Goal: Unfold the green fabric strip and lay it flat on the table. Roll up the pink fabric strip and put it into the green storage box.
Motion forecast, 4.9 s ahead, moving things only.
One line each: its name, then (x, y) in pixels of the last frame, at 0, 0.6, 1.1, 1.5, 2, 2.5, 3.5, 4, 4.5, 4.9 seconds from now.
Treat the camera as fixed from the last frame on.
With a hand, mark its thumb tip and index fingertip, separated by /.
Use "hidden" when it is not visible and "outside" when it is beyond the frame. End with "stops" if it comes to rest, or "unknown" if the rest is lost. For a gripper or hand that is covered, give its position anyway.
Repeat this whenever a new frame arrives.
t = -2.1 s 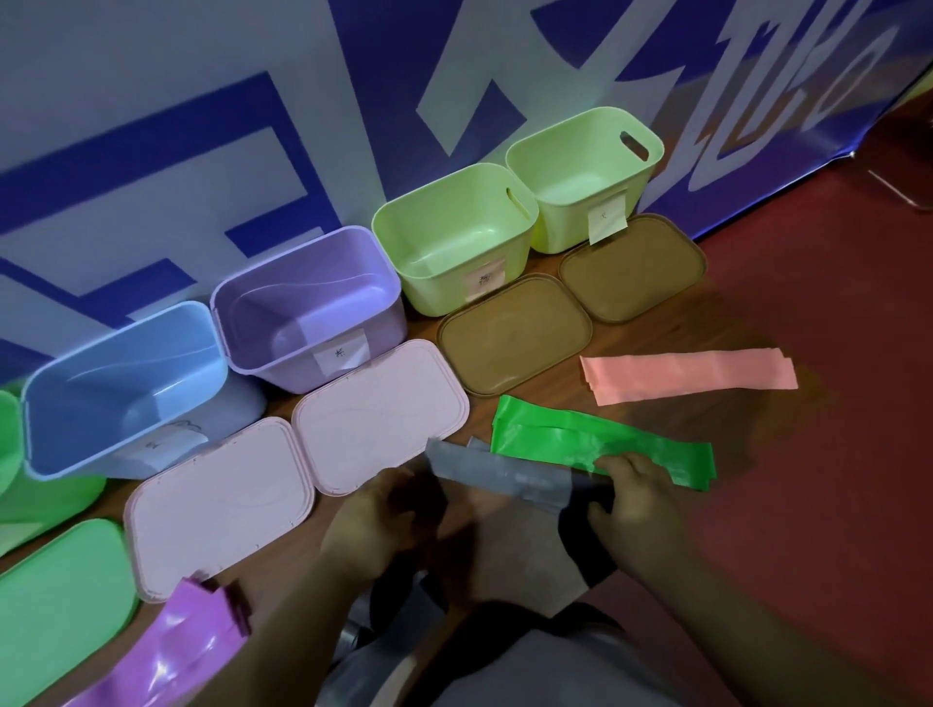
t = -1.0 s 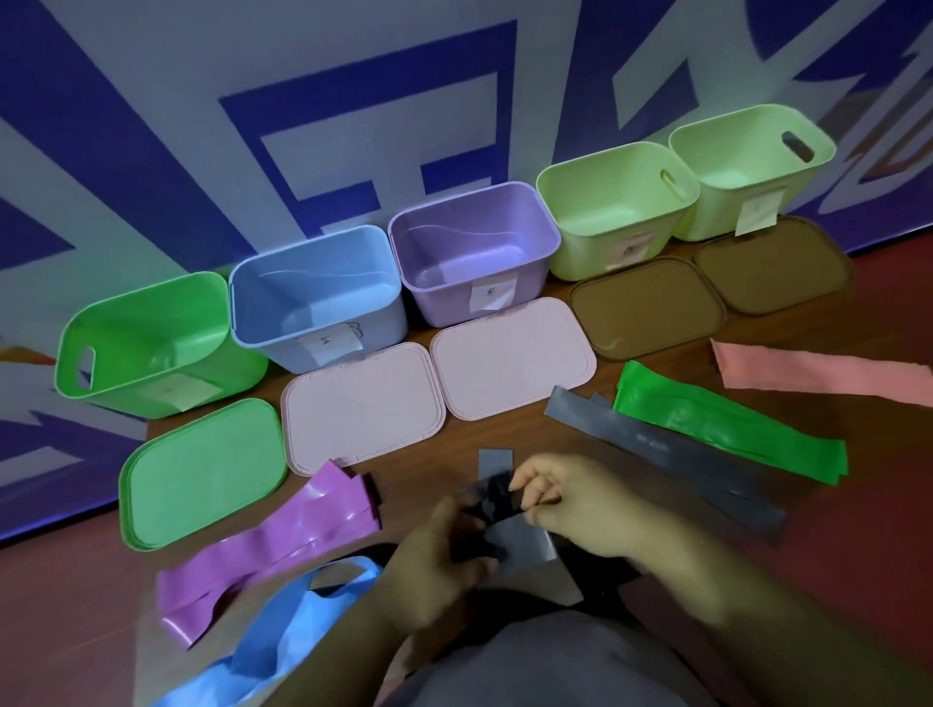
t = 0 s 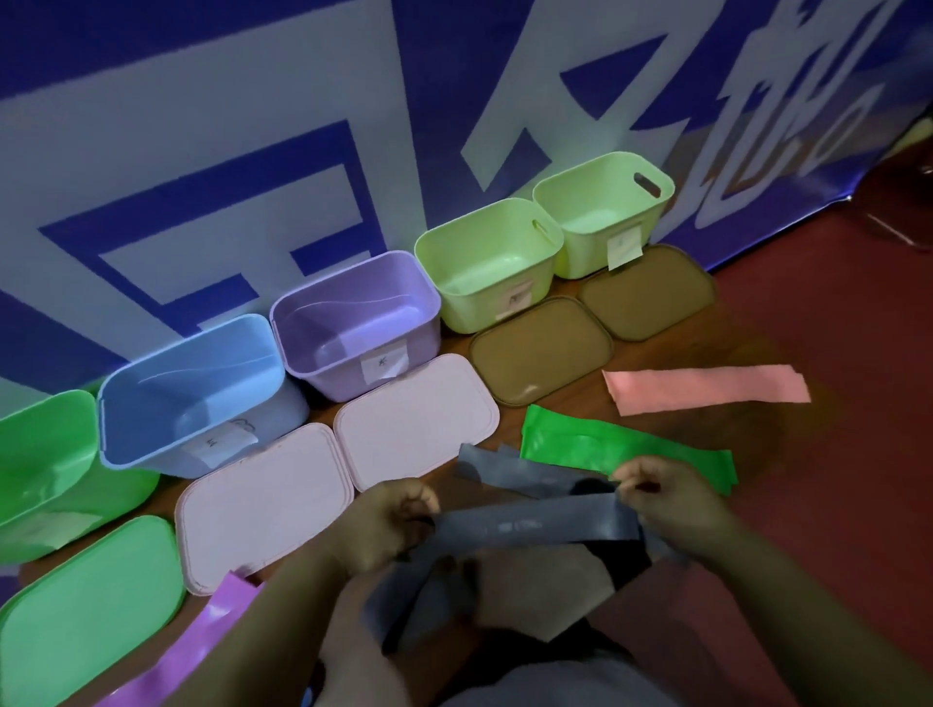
gray fabric strip: (525, 522) (552, 486) (561, 497) (561, 497) (561, 497) hidden hidden hidden hidden hidden
gray fabric strip: (430, 605) (430, 605) (434, 608) (438, 614) (460, 557) (553, 484) (572, 500) stops
pink fabric strip: (706, 386) (706, 386) (706, 386) (706, 386) (706, 386) (706, 386) (706, 386) (698, 382) (680, 355) (606, 340)
left hand: (421, 530)/(433, 523) (468, 483)/(465, 460) (424, 568)/(426, 540) (396, 588)/(401, 580) (370, 548)/(377, 525) (468, 471)/(467, 451) (590, 398)/(577, 383) (613, 375)/(602, 379) (645, 330)/(643, 334) (616, 304)/(630, 294)
right hand: (625, 493)/(615, 489) (640, 516)/(629, 502) (474, 591)/(480, 576) (461, 583)/(456, 567) (539, 551)/(522, 527) (664, 509)/(652, 492) (654, 404)/(643, 391) (673, 392)/(663, 379) (684, 356)/(681, 333) (630, 319)/(637, 286)

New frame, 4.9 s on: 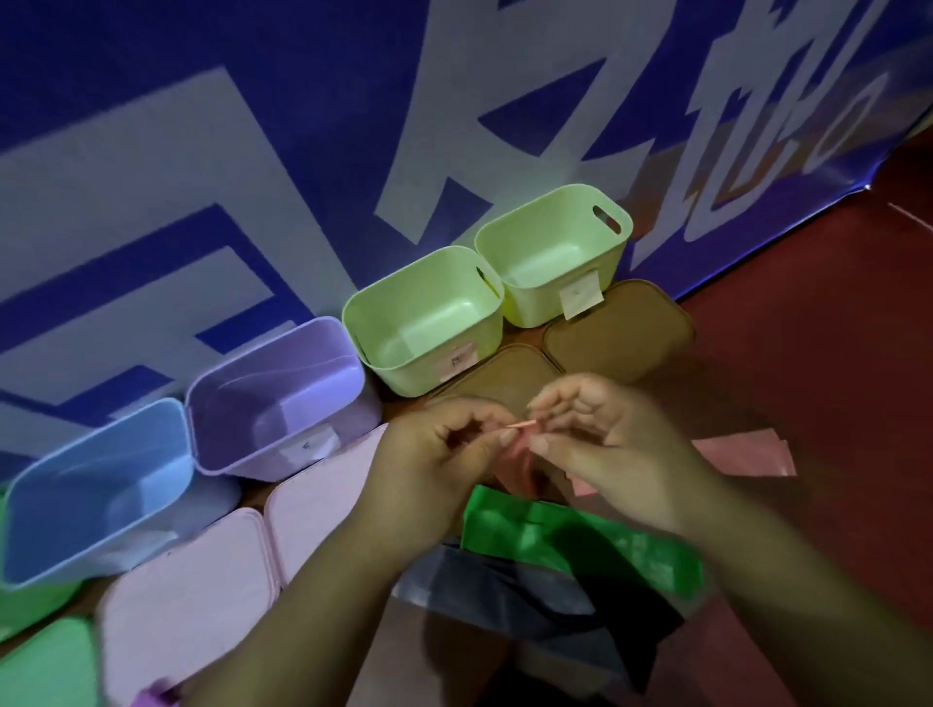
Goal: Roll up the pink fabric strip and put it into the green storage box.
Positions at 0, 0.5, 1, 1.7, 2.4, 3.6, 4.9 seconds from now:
pink fabric strip: (516, 459) (361, 588) outside (456, 531) (458, 505) (286, 561) outside
pink fabric strip: (700, 461) (700, 461) (700, 461) (700, 461) (607, 479) (402, 560) (175, 705)
left hand: (512, 435)/(520, 430) (292, 598)/(288, 596) (257, 685)/(250, 693) (435, 520)/(442, 520) (440, 492)/(445, 492) (219, 529)/(192, 508) outside
right hand: (532, 448)/(534, 414) (341, 580)/(318, 586) (348, 678)/(333, 672) (590, 465)/(571, 454) (572, 461)/(571, 459) (357, 551)/(337, 551) outside

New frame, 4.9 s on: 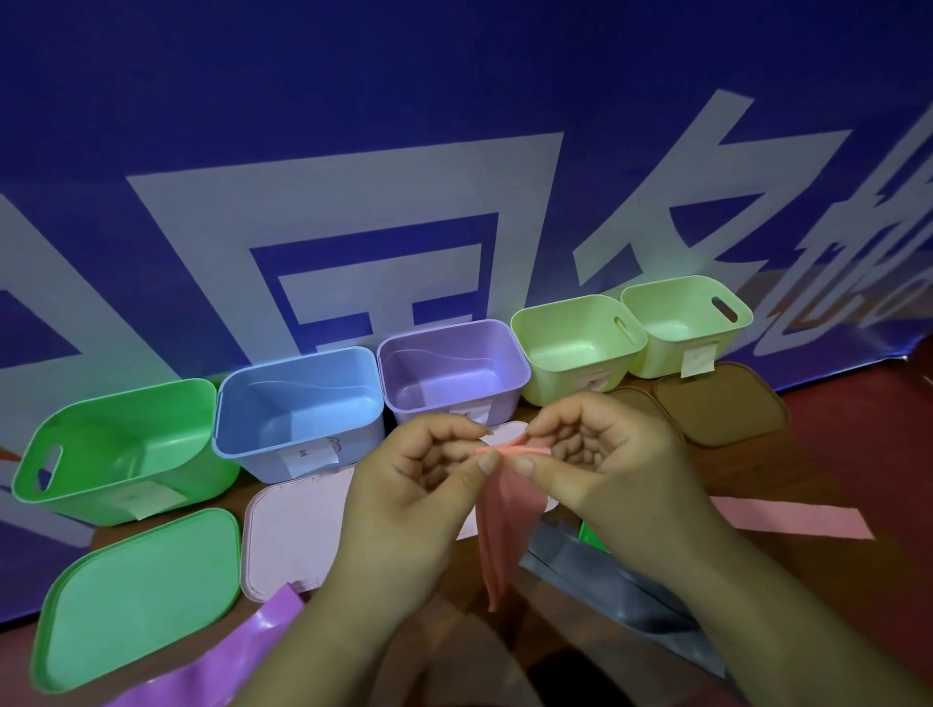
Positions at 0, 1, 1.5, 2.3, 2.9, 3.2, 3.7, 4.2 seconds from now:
pink fabric strip: (503, 518) (621, 504) (671, 456) (654, 446) (647, 445) (596, 461) (465, 480) hidden
pink fabric strip: (512, 518) (590, 517) (628, 478) (618, 470) (602, 461) (558, 463) (458, 469) (445, 537)
pink fabric strip: (780, 518) (780, 518) (780, 518) (840, 457) outside hidden hidden hidden
left hand: (492, 458)/(493, 442) (611, 446)/(619, 440) (661, 437)/(665, 436) (634, 430)/(649, 425) (620, 393)/(628, 384) (586, 381)/(587, 375) (462, 386)/(455, 378) (436, 430)/(427, 417)
right hand: (514, 463)/(525, 435) (637, 450)/(649, 434) (714, 480)/(712, 472) (691, 497)/(697, 491) (707, 421)/(725, 408) (680, 430)/(687, 412) (529, 456)/(559, 447) (448, 478)/(477, 467)

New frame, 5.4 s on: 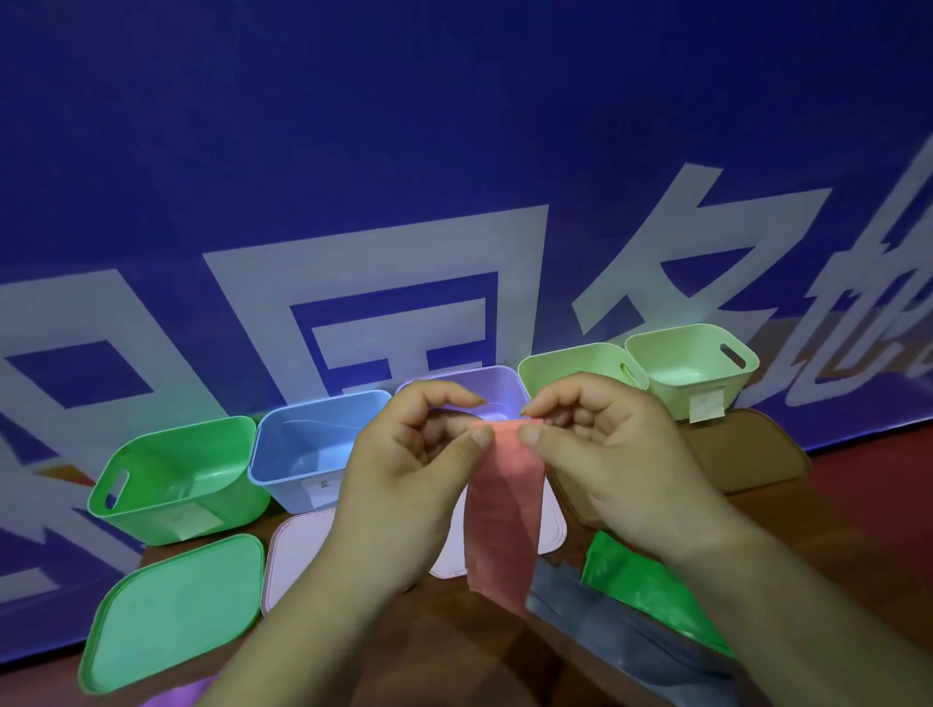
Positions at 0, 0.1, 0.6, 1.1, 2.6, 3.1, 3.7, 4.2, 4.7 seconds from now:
pink fabric strip: (504, 513) (528, 503) (691, 423) (711, 334) (727, 324) (727, 327) (724, 349) (706, 359) (704, 360)
left hand: (487, 432)/(488, 407) (511, 410)/(508, 386) (607, 336)/(618, 301) (631, 271)/(646, 227) (642, 243)/(647, 232) (637, 268)/(644, 261) (660, 294)/(653, 264) (636, 304)/(641, 271) (629, 303)/(630, 281)
right hand: (514, 435)/(521, 414) (535, 411)/(542, 394) (628, 292)/(638, 281) (667, 272)/(662, 232) (661, 243)/(657, 232) (656, 288)/(659, 246) (662, 286)/(656, 274) (649, 277)/(640, 284) (647, 319)/(653, 282)

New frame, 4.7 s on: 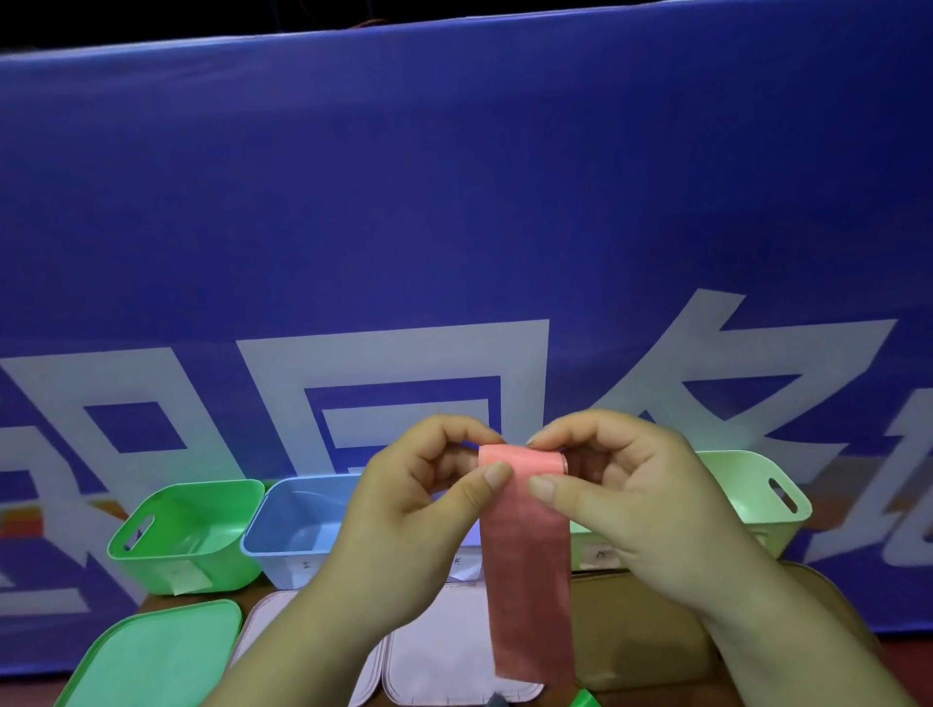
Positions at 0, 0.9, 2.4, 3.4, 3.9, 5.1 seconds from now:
pink fabric strip: (526, 561) (525, 578) (511, 577) (518, 561) (519, 568) (519, 574)
left hand: (501, 469)/(505, 447) (508, 499)/(513, 466) (504, 504)/(506, 469) (517, 508)/(515, 462) (510, 502)/(508, 462) (508, 514)/(507, 479)
right hand: (525, 487)/(531, 450) (537, 477)/(533, 463) (532, 486)/(529, 462) (549, 496)/(538, 458) (534, 516)/(538, 468) (541, 532)/(538, 471)

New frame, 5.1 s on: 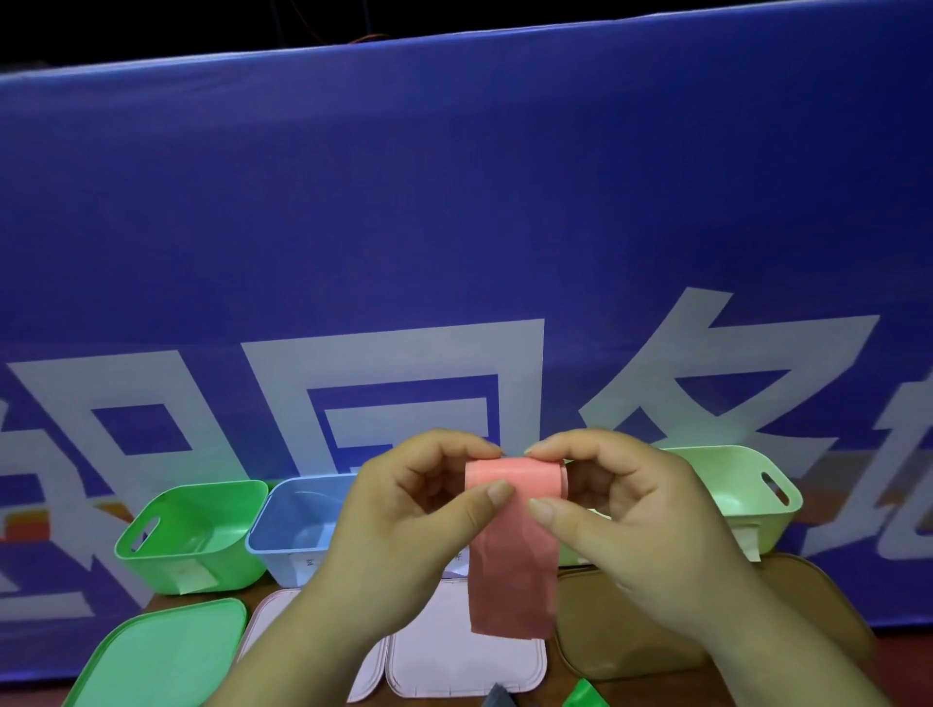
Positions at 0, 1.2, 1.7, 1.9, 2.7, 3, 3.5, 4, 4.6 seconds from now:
pink fabric strip: (513, 545) (501, 564) (529, 627) (526, 630) (453, 665) (405, 639) (349, 602) (318, 568) (310, 539)
left hand: (503, 491)/(502, 460) (491, 511)/(486, 470) (526, 583)/(510, 515) (522, 608)/(507, 538) (434, 616)/(443, 562) (391, 623)/(392, 543) (330, 591)/(349, 524) (303, 552)/(315, 493) (303, 538)/(306, 484)
right hand: (533, 508)/(530, 452) (522, 534)/(521, 473) (553, 563)/(545, 510) (544, 570)/(543, 526) (479, 631)/(472, 558) (419, 596)/(427, 538) (369, 592)/(371, 518) (335, 550)/(345, 496) (317, 539)/(328, 479)

